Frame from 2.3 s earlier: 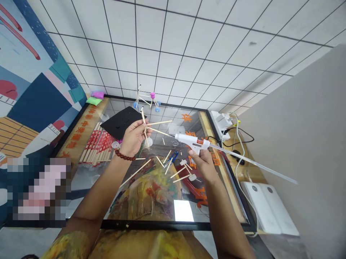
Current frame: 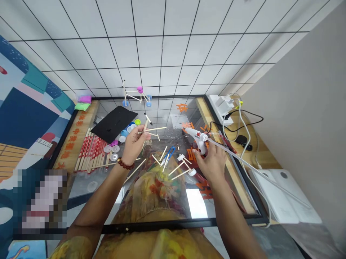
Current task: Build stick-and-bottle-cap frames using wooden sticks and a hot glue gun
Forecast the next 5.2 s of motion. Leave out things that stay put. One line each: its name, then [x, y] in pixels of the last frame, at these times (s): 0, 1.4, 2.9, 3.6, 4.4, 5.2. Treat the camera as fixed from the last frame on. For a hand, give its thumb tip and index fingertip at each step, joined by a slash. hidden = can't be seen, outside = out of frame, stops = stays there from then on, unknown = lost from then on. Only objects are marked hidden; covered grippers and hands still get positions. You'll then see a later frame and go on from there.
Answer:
left hand: [150, 132]/[148, 128] [150, 133]/[149, 129] [149, 137]/[144, 123] [145, 138]/[145, 127] [145, 142]/[147, 133] [143, 139]/[146, 132]
right hand: [195, 149]/[207, 138] [195, 149]/[207, 139] [196, 149]/[206, 139] [198, 150]/[199, 148] [164, 146]/[168, 146] [155, 130]/[154, 126]

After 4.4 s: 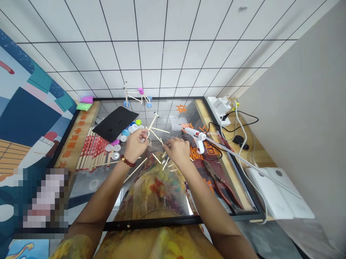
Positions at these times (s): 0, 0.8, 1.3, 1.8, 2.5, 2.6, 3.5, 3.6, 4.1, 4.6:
left hand: [146, 140]/[148, 132] [144, 138]/[147, 131] [146, 136]/[146, 134] [146, 138]/[149, 139] [146, 138]/[148, 140] [146, 138]/[148, 140] [147, 139]/[149, 141] [147, 139]/[150, 142] [150, 141]/[152, 144] [151, 142]/[152, 144]
right hand: [165, 145]/[168, 146] [155, 130]/[155, 126] [154, 129]/[152, 129] [164, 138]/[164, 139] [164, 144]/[163, 145] [164, 144]/[163, 146] [165, 141]/[165, 143] stops

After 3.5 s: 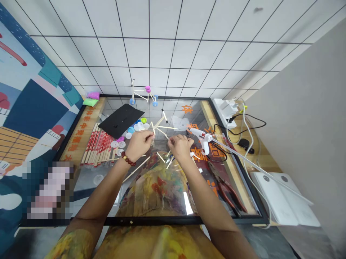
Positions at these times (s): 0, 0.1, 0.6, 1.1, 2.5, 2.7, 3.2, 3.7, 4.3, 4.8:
left hand: [153, 137]/[155, 139] [153, 137]/[155, 140] [155, 140]/[157, 142] [156, 140]/[158, 143] [156, 140]/[157, 143] [156, 141]/[158, 144] [157, 142]/[158, 144] [158, 142]/[157, 143] [155, 138]/[154, 136] [159, 142]/[157, 142]
right hand: [170, 140]/[169, 142] [170, 140]/[170, 142] [170, 140]/[169, 142] [169, 139]/[169, 141] [170, 139]/[170, 141] [169, 139]/[170, 141] [171, 139]/[170, 141] [170, 139]/[170, 139] [179, 141]/[177, 139] [171, 140]/[172, 141]

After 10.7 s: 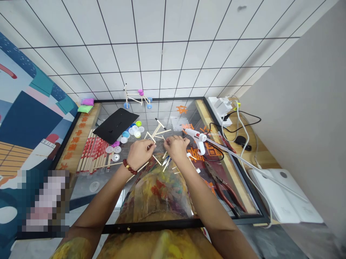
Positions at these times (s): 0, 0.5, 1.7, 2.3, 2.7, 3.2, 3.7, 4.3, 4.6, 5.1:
left hand: [155, 145]/[155, 149] [154, 146]/[154, 147] [154, 143]/[150, 127] stops
right hand: [167, 141]/[167, 143] [165, 141]/[167, 142] [168, 141]/[168, 143] [168, 141]/[167, 143] [168, 141]/[167, 143] [168, 141]/[168, 142] [169, 141]/[168, 143] [168, 141]/[168, 143] [173, 147]/[173, 148] [200, 148]/[205, 151]

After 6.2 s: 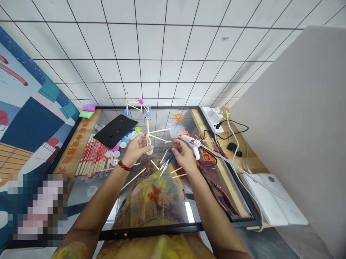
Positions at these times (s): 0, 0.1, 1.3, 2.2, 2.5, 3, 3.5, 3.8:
wooden stick frame with white bottle-cap wheel: [153, 135] [152, 135] [157, 140] [153, 142] [147, 165] [152, 177] [159, 182] [159, 181]
short wooden stick: [172, 142] [171, 142] [176, 148] [173, 149] [167, 172] [173, 184] [189, 190] [189, 189]
left hand: [154, 146]/[147, 133] [154, 146]/[148, 133] [154, 154]/[152, 133] [152, 157]/[148, 137] [147, 182]/[142, 159] [153, 196]/[148, 170] [162, 206]/[158, 173] [163, 203]/[157, 170]
right hand: [172, 149]/[172, 141] [170, 148]/[171, 141] [179, 146]/[170, 147] [170, 156]/[170, 142] [165, 179]/[164, 164] [171, 191]/[170, 175] [185, 200]/[185, 179] [186, 198]/[186, 177]

